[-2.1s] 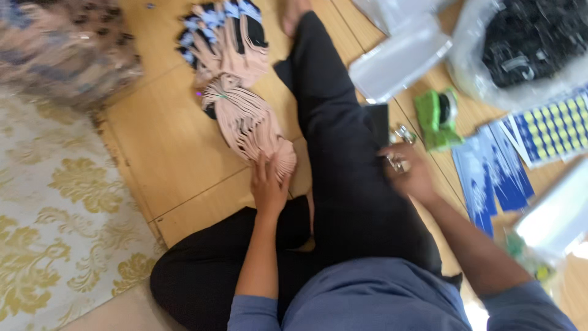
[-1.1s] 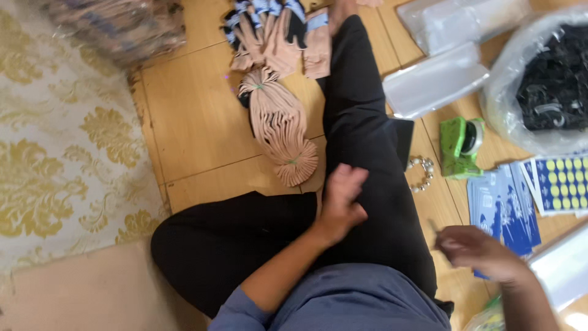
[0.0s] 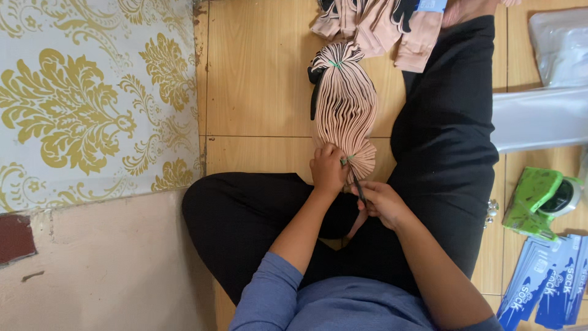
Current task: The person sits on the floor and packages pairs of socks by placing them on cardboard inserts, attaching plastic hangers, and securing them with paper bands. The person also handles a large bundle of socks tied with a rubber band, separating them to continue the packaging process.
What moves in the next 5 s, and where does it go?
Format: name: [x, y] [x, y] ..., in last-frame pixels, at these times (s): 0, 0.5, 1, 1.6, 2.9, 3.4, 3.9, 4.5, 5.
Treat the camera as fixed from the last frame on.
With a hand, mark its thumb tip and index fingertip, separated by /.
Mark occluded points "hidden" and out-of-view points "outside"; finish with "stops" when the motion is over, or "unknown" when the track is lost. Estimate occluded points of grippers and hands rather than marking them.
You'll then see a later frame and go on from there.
scissors: [358, 188] [354, 196] [349, 100] [353, 91] [432, 246] [433, 251] [482, 326] outside [486, 263]
bundle of beige and black socks: [344, 109] [346, 120] [346, 133] [345, 136] [356, 123] stops
green tie string: [349, 160] hidden hidden hidden [404, 262] [414, 268] hidden hidden hidden
green tie string: [337, 63] [337, 63] [335, 73] [334, 83] [404, 222] [402, 227] hidden hidden hidden
left hand: [346, 163]/[341, 163] [342, 181]/[341, 181] [331, 73]/[331, 68] [331, 83]/[326, 81] [419, 228]/[425, 224] [417, 235]/[425, 227] [352, 197]/[359, 183] [345, 200]/[353, 187] [333, 180]/[335, 168]
right hand: [352, 188]/[351, 185] [348, 201]/[346, 197] [341, 105]/[348, 98] [345, 90]/[347, 99] [416, 260]/[422, 239] [422, 270]/[429, 253] unknown

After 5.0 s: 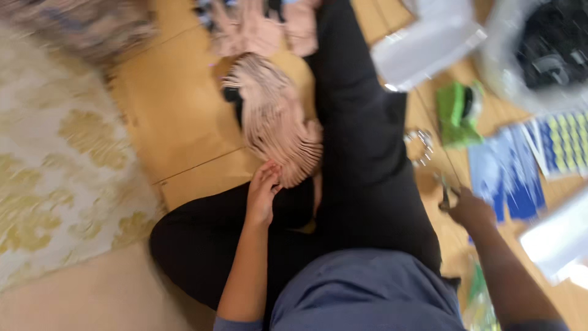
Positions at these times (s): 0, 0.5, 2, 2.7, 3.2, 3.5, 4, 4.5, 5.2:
bundle of beige and black socks: [273, 120] [283, 130] [294, 107] [290, 119] stops
pair of beige and black toe socks: hidden hidden hidden [285, 112] [359, 175] [380, 150] [380, 178] [383, 176] [387, 178]
left hand: [274, 174]/[274, 164] [247, 115]/[245, 123] [292, 172]/[271, 140] [284, 168]/[268, 147] [321, 217]/[320, 217] [374, 236]/[380, 230] [358, 121]/[388, 140] [383, 159]/[396, 148] [385, 157]/[397, 145]
right hand: [441, 204]/[455, 193] [310, 86]/[312, 78] [296, 59]/[310, 46] [291, 64]/[285, 59] [413, 127]/[410, 123] [394, 63]/[394, 59] [383, 178]/[383, 156] [556, 77]/outside outside

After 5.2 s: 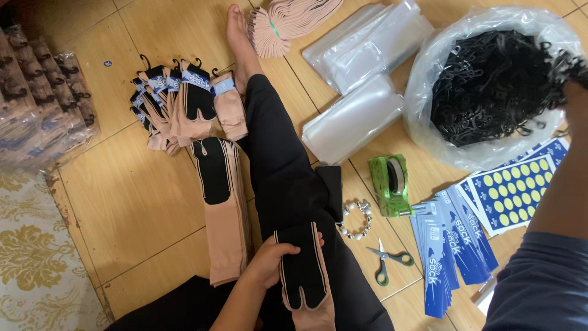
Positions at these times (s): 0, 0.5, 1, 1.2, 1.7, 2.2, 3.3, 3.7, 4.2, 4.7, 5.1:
pair of beige and black toe socks: [305, 274] [300, 283] [300, 281] [297, 284] [298, 292] [297, 284] [289, 292] [291, 295] [294, 296] [295, 296] [307, 283]
handful of black plastic hangers: [562, 74] [574, 52] [479, 222] outside [370, 323] [327, 316] stops
black plastic sock hanger: hidden hidden hidden hidden hidden [387, 270] [295, 222] [293, 219] [292, 224] [286, 234] [298, 223]
blue paper sock band: hidden hidden hidden hidden hidden hidden hidden [428, 262] [428, 264] [389, 224] [306, 249]
left hand: [300, 253]/[316, 232] [296, 255]/[313, 234] [303, 248]/[309, 227] [304, 250]/[309, 229] [305, 254]/[308, 236] [305, 246]/[307, 230] [291, 285]/[288, 250] [317, 275]/[295, 241] [283, 292]/[265, 255] [246, 280]/[227, 256] [285, 256]/[276, 233]
right hand: [566, 88]/[575, 77] outside unknown

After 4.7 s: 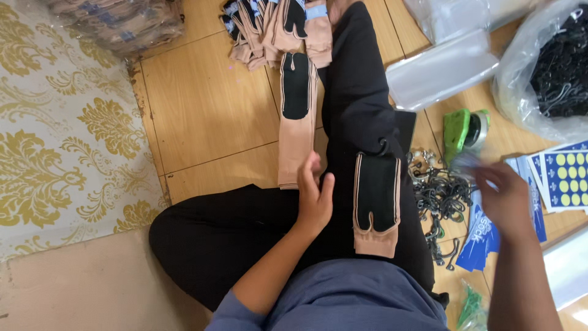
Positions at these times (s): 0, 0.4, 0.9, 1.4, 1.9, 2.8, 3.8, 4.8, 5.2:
pair of beige and black toe socks: [377, 203] [377, 205] [396, 151] [376, 168] [371, 169] [375, 167] [245, 137] stops
pair of beige and black toe socks: hidden hidden hidden hidden hidden hidden [289, 117] [391, 204] [383, 207]
black plastic sock hanger: [382, 145] [385, 146] [386, 182] [388, 221] [390, 222] [396, 220] [237, 101] stops
blue paper sock band: [473, 167] [379, 178] [381, 183] [384, 189] [382, 193] [384, 192] [240, 120] stops
left hand: [331, 181]/[316, 157] [367, 172]/[358, 153] [381, 175]/[385, 171] [366, 195]/[370, 194] [372, 190]/[377, 184] [373, 187]/[377, 183] [308, 160]/[294, 140] [378, 148]/[400, 163] [377, 187]/[383, 177]
right hand: [477, 179]/[478, 178] [391, 176]/[394, 157] [430, 175]/[426, 161] [387, 199]/[387, 192] [402, 188]/[420, 174] [390, 185]/[402, 172] [304, 69]/[301, 63] [395, 217]/[398, 216] [415, 182]/[419, 175]

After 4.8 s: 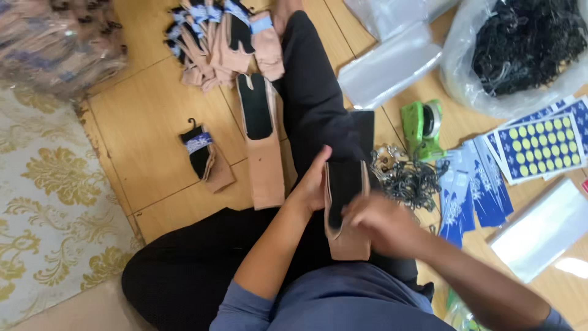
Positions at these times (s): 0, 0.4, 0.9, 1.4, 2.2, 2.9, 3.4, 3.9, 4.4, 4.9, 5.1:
black plastic sock hanger: hidden hidden [399, 173] [361, 135] [348, 146] [341, 148] [343, 154] [338, 151] stops
blue paper sock band: hidden hidden hidden hidden hidden [465, 198] [399, 155] [467, 190] [463, 192] [465, 179] [462, 174]
left hand: [333, 149]/[358, 160] [343, 185]/[347, 174] [344, 186]/[348, 175] [346, 186]/[341, 171] [345, 208]/[338, 175] [334, 199]/[309, 166] [301, 177]/[278, 154] [366, 201]/[348, 165] [365, 201]/[348, 165] [294, 177]/[282, 158] [267, 183]/[261, 165]
right hand: [355, 218]/[358, 217] [380, 172]/[383, 165] [399, 175]/[403, 172] [370, 147]/[371, 145] [366, 138]/[351, 126] [467, 220]/[473, 219] [413, 156]/[417, 146] [478, 210]/[474, 203] [463, 209]/[468, 210] [468, 184]/[480, 185] [469, 183]/[479, 177]

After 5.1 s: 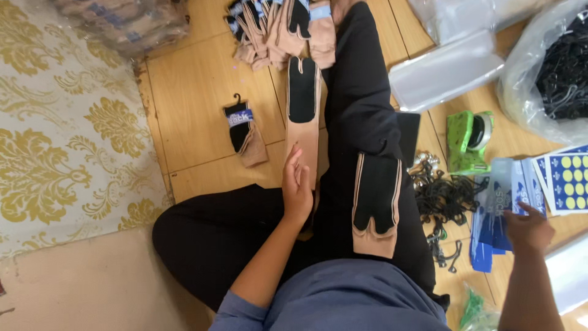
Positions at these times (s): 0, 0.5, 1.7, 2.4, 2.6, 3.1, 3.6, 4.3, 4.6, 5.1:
pair of beige and black toe socks: [377, 204] [377, 204] [374, 164] [373, 166] [373, 164] [373, 164] [257, 147] [247, 145] stops
pair of beige and black toe socks: hidden hidden hidden hidden hidden hidden [302, 121] [350, 116] [381, 181] [375, 209]
black plastic sock hanger: [383, 147] hidden [390, 221] [392, 223] [393, 220] [393, 222] [243, 97] [251, 108] stops
blue paper sock band: [500, 202] [371, 169] [378, 193] [383, 193] [384, 192] [385, 192] [251, 130] stops
left hand: [306, 170]/[302, 153] [374, 188]/[370, 177] [360, 195]/[363, 196] [375, 191]/[383, 183] [375, 190]/[383, 181] [365, 194]/[382, 177] [236, 132]/[229, 130] [332, 193]/[332, 190] [368, 237]/[376, 241] [382, 183]/[387, 173]
right hand: [506, 212]/[518, 208] [394, 169]/[392, 151] [384, 202]/[380, 192] [480, 164]/[479, 167] [474, 180]/[476, 190] [408, 186]/[432, 181] [315, 88]/[313, 78] [391, 44]/[390, 37] [393, 105]/[396, 98] [426, 212]/[421, 193]

